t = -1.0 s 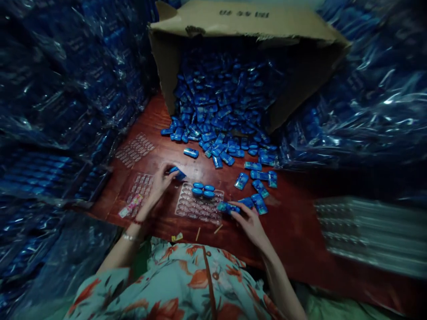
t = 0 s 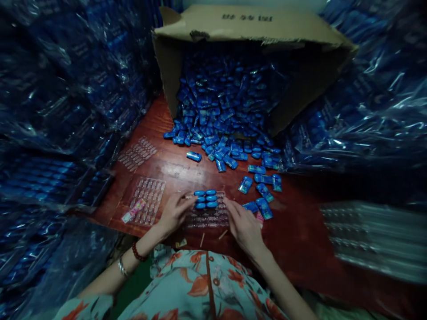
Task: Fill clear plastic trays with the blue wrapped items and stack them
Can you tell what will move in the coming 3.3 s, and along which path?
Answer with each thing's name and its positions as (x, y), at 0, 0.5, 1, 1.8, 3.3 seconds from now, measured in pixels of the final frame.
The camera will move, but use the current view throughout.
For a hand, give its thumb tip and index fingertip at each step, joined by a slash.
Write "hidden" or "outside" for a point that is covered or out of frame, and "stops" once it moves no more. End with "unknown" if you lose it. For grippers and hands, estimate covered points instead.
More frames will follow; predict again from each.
blue wrapped item: (193, 156) (196, 162) (167, 204) (200, 210) (198, 205)
blue wrapped item: (250, 208) (241, 210) (214, 214) (214, 213) (210, 206)
blue wrapped item: hidden hidden hidden (246, 184) (242, 220)
left hand: (187, 201)/(196, 193) (196, 162)/(197, 159) (168, 205)/(165, 194) (191, 213)/(201, 207) (209, 169)/(210, 161)
right hand: (232, 212)/(223, 198) (238, 215)/(235, 202) (223, 217)/(211, 210) (219, 218)/(213, 210) (243, 218)/(243, 209)

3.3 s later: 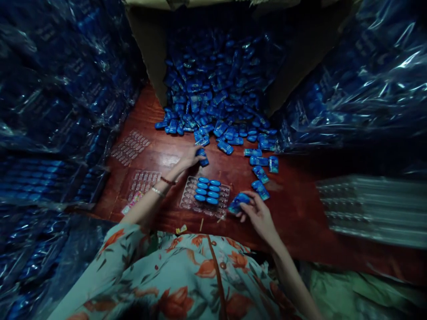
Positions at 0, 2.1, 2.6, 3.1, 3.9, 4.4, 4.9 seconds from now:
clear plastic tray: (206, 197) (206, 197) (206, 197) (193, 186) (198, 187) stops
blue wrapped item: (202, 157) (195, 200) (194, 200) (191, 194) stops
blue wrapped item: (239, 204) (204, 201) (204, 199) (202, 194) stops
blue wrapped item: hidden hidden hidden hidden (186, 155) (183, 202) (195, 204)
blue wrapped item: hidden hidden hidden hidden (260, 172) (244, 182) (206, 202)
left hand: (204, 157)/(204, 149) (190, 204)/(196, 196) (188, 204)/(197, 196) (180, 190)/(186, 184) (190, 156)/(191, 153) (183, 206)/(181, 201) (192, 209)/(198, 206)
right hand: (239, 202)/(239, 193) (211, 202)/(208, 201) (215, 204)/(211, 201) (203, 202)/(202, 191) (261, 174)/(263, 168) (241, 180)/(241, 176) (217, 207)/(206, 198)

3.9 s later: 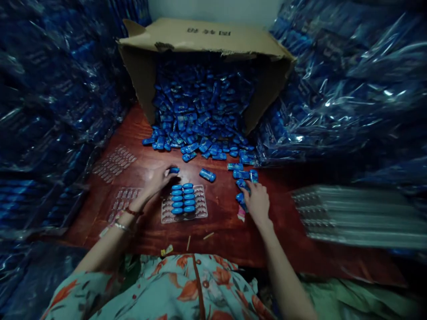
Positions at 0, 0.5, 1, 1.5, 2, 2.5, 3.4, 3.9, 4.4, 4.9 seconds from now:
blue wrapped item: (173, 171) (167, 218) (178, 219) (173, 216) stops
blue wrapped item: (242, 185) (226, 195) (190, 217) (184, 217) stops
blue wrapped item: hidden hidden hidden (186, 157) (186, 157) (148, 189) (168, 189) stops
blue wrapped item: (207, 175) (207, 175) (207, 175) (207, 175) (204, 176) (212, 193) (199, 185) (197, 188) (199, 188) (201, 189)
left hand: (177, 171)/(178, 168) (169, 223)/(167, 218) (178, 226)/(184, 222) (170, 212)/(177, 204) (189, 159)/(187, 155) (150, 192)/(148, 186) (159, 190)/(167, 191) (167, 190)/(171, 192) (168, 188)/(172, 189) (184, 158)/(187, 152)
right hand: (243, 187)/(245, 181) (225, 193)/(225, 190) (204, 222)/(193, 213) (192, 220)/(190, 206) (210, 180)/(210, 174) (215, 199)/(216, 191) (207, 188)/(204, 181) (206, 192)/(198, 188) (205, 190)/(199, 188) (236, 176)/(236, 169)

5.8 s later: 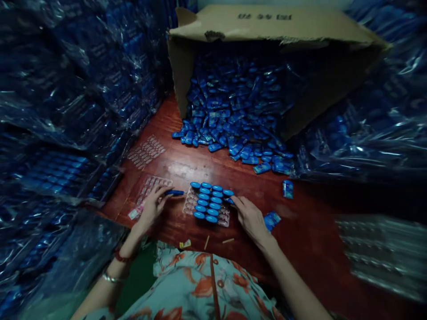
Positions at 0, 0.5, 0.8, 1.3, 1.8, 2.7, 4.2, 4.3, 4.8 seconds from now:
blue wrapped item: (175, 193) (190, 195) (193, 191) stops
blue wrapped item: (229, 201) (227, 198) (227, 198) (230, 198) (227, 199) (226, 214) stops
left hand: (171, 194)/(173, 188) (189, 199)/(193, 195) (189, 198)/(196, 193) (187, 195)/(194, 192) (191, 197)/(196, 199) (210, 175)/(217, 165) (145, 199)/(138, 187) (143, 186)/(137, 175) (185, 184)/(190, 175)
right hand: (237, 205)/(229, 197) (234, 203)/(224, 196) (236, 205)/(224, 197) (236, 203)/(224, 195) (232, 207)/(227, 197) (230, 182)/(229, 169) (233, 207)/(228, 194) (239, 212)/(232, 200) (236, 187)/(232, 177)

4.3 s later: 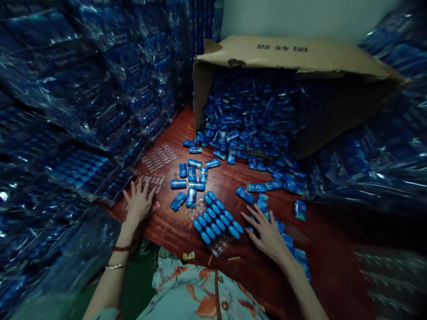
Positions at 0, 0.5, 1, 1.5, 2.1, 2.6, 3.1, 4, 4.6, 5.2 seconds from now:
blue wrapped item: hidden hidden (183, 194) (195, 199) (201, 201) (200, 203) (197, 205) (202, 203) stops
blue wrapped item: (245, 195) (242, 195) (246, 213) (242, 236) (235, 235) (232, 234) (231, 232) (236, 220) stops
blue wrapped item: hidden hidden (180, 216) (180, 216) hidden hidden hidden hidden (179, 214) (196, 210)
blue wrapped item: hidden hidden hidden (263, 203) (263, 203) (263, 203) (263, 203) (263, 203) (257, 203) (245, 235)
blue wrapped item: (179, 184) (173, 185) (162, 195) stops
left hand: (154, 190)/(150, 178) (194, 192)/(200, 184) (185, 198)/(188, 189) (190, 197)/(189, 192) (192, 207)/(203, 200) (193, 207)/(204, 202) (190, 210)/(201, 210) (190, 204)/(195, 192) (178, 222)/(180, 208) (187, 215)/(198, 205)
right hand: (247, 228)/(240, 214) (246, 201)/(241, 191) (246, 213)/(244, 202) (245, 240)/(244, 234) (242, 244)/(238, 235) (243, 241)/(230, 228) (242, 240)/(229, 228) (237, 226)/(235, 213) (258, 209)/(263, 202) (252, 243)/(251, 235)

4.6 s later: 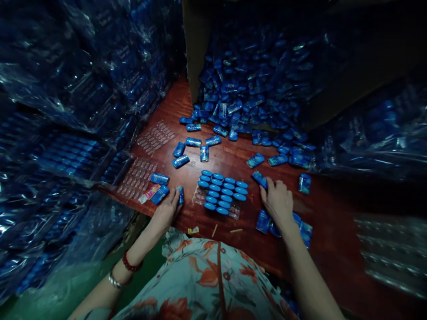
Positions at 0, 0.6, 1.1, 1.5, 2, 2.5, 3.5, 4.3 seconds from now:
blue wrapped item: (180, 195) (198, 189) (200, 192) (201, 190) stops
blue wrapped item: (260, 180) (247, 211) (234, 204) stops
blue wrapped item: (181, 162) (181, 162) (181, 162) (181, 162) (185, 163) (187, 194) (196, 195) (198, 192)
blue wrapped item: (282, 201) (282, 201) (282, 201) (282, 201) (276, 204) (242, 213) (232, 209) (233, 208)
blue wrapped item: (160, 195) (160, 195) (160, 195) (160, 195) (160, 195) (160, 195) (160, 195) (182, 193)
blue wrapped item: hidden hidden hidden hidden (262, 221) hidden hidden (255, 216)
left hand: (181, 202)/(181, 189) (189, 195)/(199, 185) (193, 197)/(204, 194) (194, 193)/(202, 182) (184, 166)/(181, 162) (181, 198)/(185, 190) (191, 201)/(201, 194) (185, 197)/(181, 195)
right hand: (261, 185)/(266, 178) (254, 217)/(254, 210) (242, 210)/(230, 204) (235, 209)/(232, 198) (272, 201)/(277, 201) (247, 218)/(244, 207) (235, 213)/(227, 204) (252, 216)/(253, 211)

